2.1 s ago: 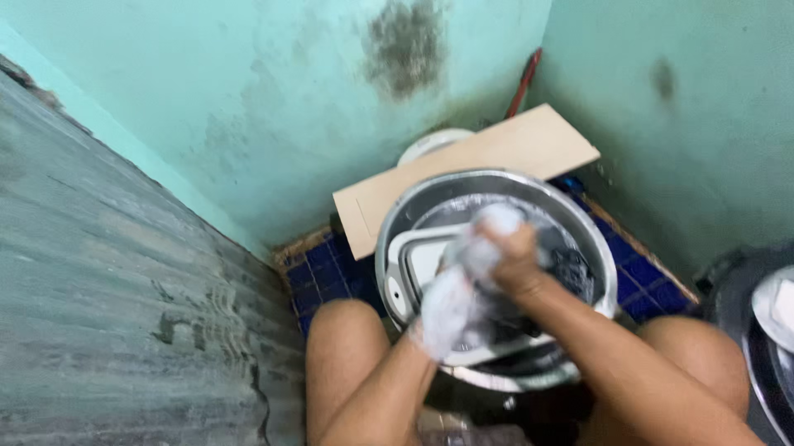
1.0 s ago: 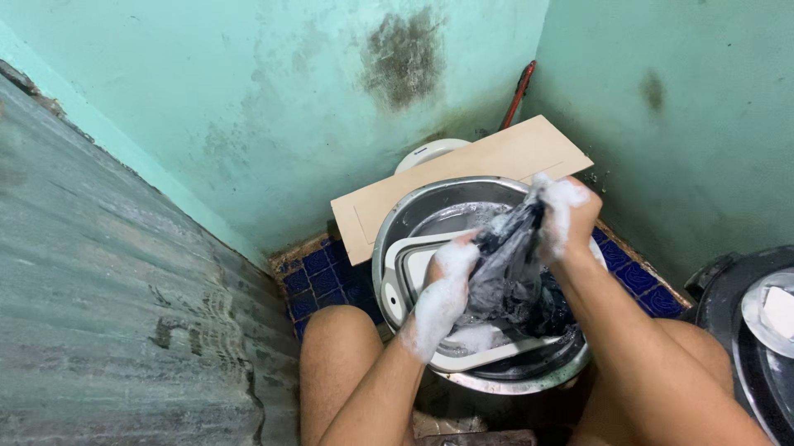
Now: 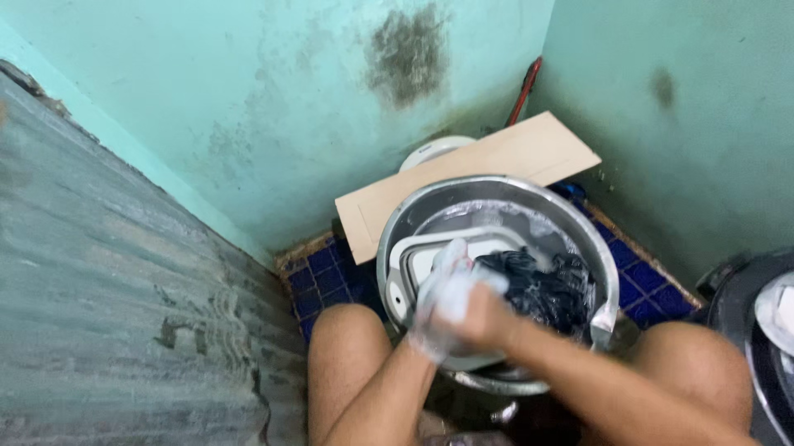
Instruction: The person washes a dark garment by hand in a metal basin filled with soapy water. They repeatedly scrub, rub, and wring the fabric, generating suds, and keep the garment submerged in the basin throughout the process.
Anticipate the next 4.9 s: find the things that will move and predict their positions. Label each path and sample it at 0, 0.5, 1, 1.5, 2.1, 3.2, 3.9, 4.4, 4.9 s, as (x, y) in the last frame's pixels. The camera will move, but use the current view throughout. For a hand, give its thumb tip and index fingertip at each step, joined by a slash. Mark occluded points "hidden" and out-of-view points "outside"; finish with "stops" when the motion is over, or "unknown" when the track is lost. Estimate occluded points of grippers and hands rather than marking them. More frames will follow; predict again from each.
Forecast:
dark soapy garment: (502, 285) (507, 291) (504, 267) (502, 296) (497, 253) (487, 288) (499, 288) (476, 256) (503, 285)
left hand: (462, 265)/(477, 258) (459, 272)/(472, 262) (460, 247)/(469, 238) (481, 259)/(475, 242) (446, 222)/(474, 229) (445, 235)/(467, 240) (488, 264)/(506, 269) (421, 210)/(440, 196) (441, 243)/(473, 257)
right hand: (466, 266)/(462, 253) (481, 234)/(491, 226) (450, 306)/(420, 276) (489, 266)/(483, 255) (518, 217)/(511, 211) (483, 239)/(476, 245) (506, 191)/(522, 202) (480, 258)/(490, 232) (442, 283)/(443, 265)

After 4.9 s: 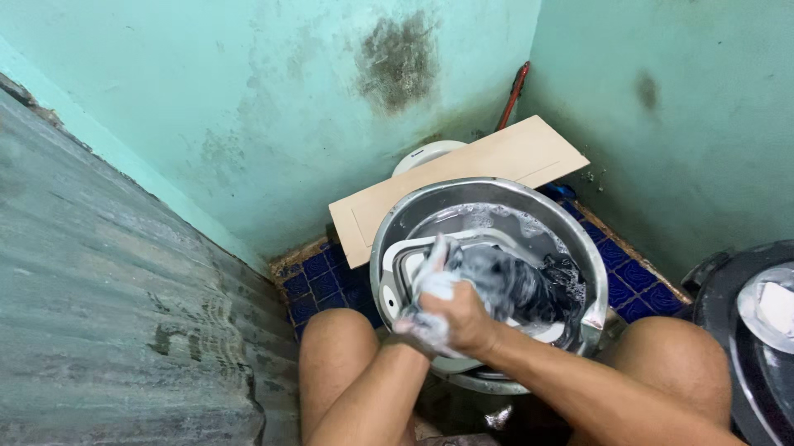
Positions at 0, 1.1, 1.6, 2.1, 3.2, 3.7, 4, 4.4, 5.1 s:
dark soapy garment: (494, 285) (451, 246) (465, 246) (472, 266) (468, 267) (471, 284) (471, 277) (485, 274) (466, 270)
left hand: (432, 245)/(464, 258) (416, 198)/(426, 158) (401, 237)/(409, 241) (425, 289)/(431, 284) (411, 269)/(420, 264) (413, 271)/(421, 271) (420, 267)/(432, 272) (456, 272)/(461, 283) (418, 236)/(432, 229)
right hand: (434, 284)/(434, 266) (502, 279)/(506, 251) (548, 209)/(541, 188) (496, 267)/(495, 258) (519, 227)/(518, 222) (499, 297)/(496, 289) (515, 232)/(511, 234) (520, 208)/(508, 202) (475, 231)/(481, 225)

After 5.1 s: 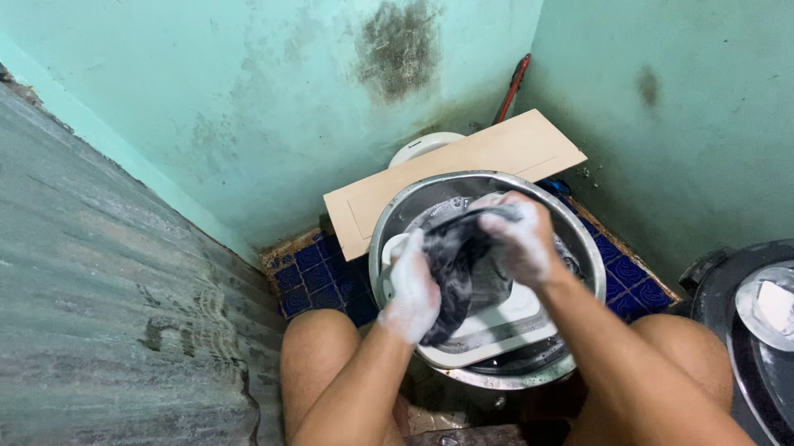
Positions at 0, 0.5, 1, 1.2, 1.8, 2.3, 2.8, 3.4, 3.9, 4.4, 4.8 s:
dark soapy garment: (466, 266) (483, 272) (471, 282) (498, 260) (470, 268) (486, 259) (480, 278) (469, 280) (469, 268) (479, 273) (495, 260)
left hand: (418, 231)/(433, 223) (460, 255)/(464, 237) (443, 242)/(453, 232) (460, 252)/(468, 243) (402, 206)/(418, 203) (450, 233)/(469, 237) (456, 246)/(472, 251) (443, 229)/(446, 231) (415, 222)/(422, 224) (452, 253)/(473, 254) (466, 263)/(481, 260)
right hand: (477, 227)/(484, 221) (461, 249)/(454, 239) (470, 271)/(457, 238) (437, 307)/(408, 272) (498, 255)/(492, 241) (439, 268)/(445, 254) (461, 242)/(460, 242) (471, 247)/(475, 232) (494, 226)/(489, 231) (461, 256)/(452, 256) (448, 278)/(450, 280)

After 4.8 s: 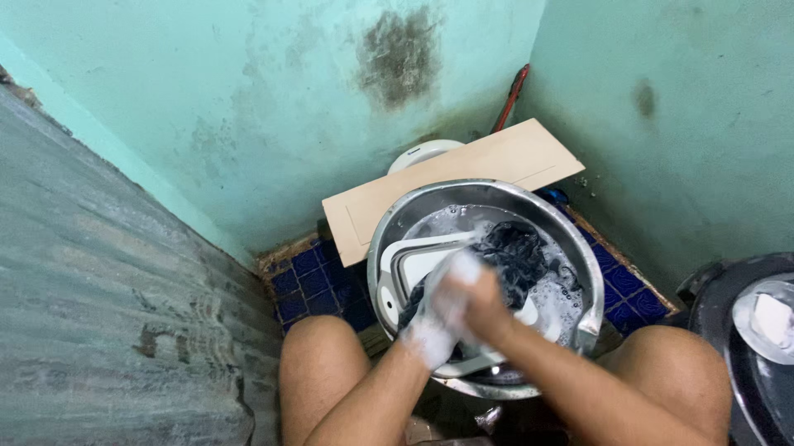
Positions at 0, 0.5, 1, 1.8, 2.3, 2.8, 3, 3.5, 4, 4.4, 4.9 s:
dark soapy garment: (496, 266) (484, 282) (485, 293) (489, 278) (504, 267) (492, 292) (491, 284) (505, 271) (494, 286) (491, 286) (499, 287)
left hand: (467, 270)/(482, 267) (447, 245)/(458, 254) (471, 246)/(467, 251) (470, 262)/(488, 264) (461, 259)/(480, 261) (453, 234)/(470, 244) (463, 241)/(474, 250) (467, 249)/(488, 256) (465, 268)/(478, 277) (463, 259)/(480, 273) (475, 261)/(492, 288)
right hand: (449, 284)/(452, 287) (467, 299)/(435, 269) (474, 270)/(463, 250) (467, 245)/(461, 248) (457, 262)/(450, 261) (477, 246)/(484, 238) (488, 249)/(494, 254) (485, 256)/(481, 249) (464, 250)/(461, 257) (491, 218)/(496, 230) (487, 214)/(487, 216)

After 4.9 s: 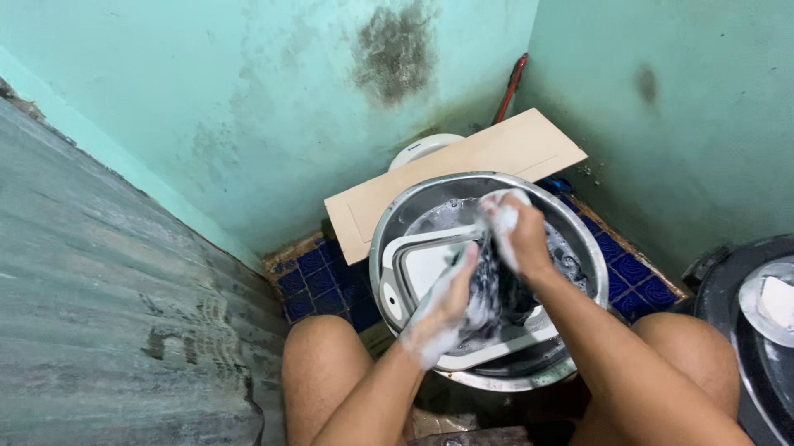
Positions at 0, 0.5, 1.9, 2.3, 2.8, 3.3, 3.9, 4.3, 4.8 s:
dark soapy garment: (496, 282) (467, 246) (506, 266) (500, 274) (470, 268) (503, 268) (494, 275) (487, 271) (480, 282)
left hand: (471, 258)/(489, 283) (411, 209)/(442, 202) (453, 256)/(482, 260) (458, 261)/(482, 267) (409, 216)/(427, 212) (446, 248)/(478, 247) (442, 248)/(460, 246) (444, 242)/(463, 245) (458, 253)/(466, 259)
right hand: (482, 209)/(482, 212) (474, 248)/(481, 219) (454, 260)/(450, 258) (466, 264)/(463, 260) (483, 265)/(486, 253) (461, 244)/(459, 250) (434, 278)/(431, 275) (448, 264)/(449, 258) (473, 225)/(471, 229)

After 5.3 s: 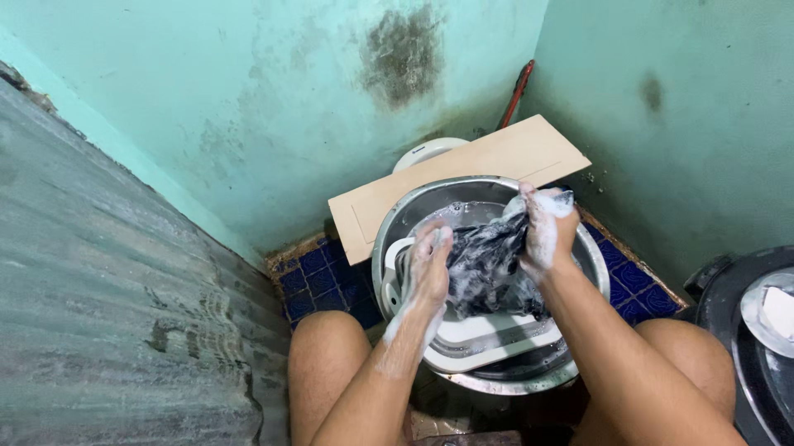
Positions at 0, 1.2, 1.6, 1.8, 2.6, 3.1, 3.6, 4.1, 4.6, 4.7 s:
dark soapy garment: (490, 265) (494, 279) (491, 266) (490, 262) (491, 281) (488, 279) (482, 275) (505, 269) (494, 287) (490, 287)
left hand: (449, 232)/(458, 228) (461, 247)/(479, 255) (445, 230)/(448, 244) (435, 228)/(441, 234) (467, 254)/(478, 257) (445, 237)/(452, 236) (444, 236)/(461, 234) (455, 256)/(470, 258) (463, 266)/(477, 271) (457, 257)/(471, 263)
right hand: (522, 186)/(530, 199) (494, 217)/(499, 228) (527, 185)/(540, 200) (532, 180)/(541, 196) (455, 247)/(459, 248) (482, 214)/(492, 221) (456, 258)/(453, 239) (442, 271)/(445, 258) (476, 229)/(472, 231) (474, 225)/(475, 231)

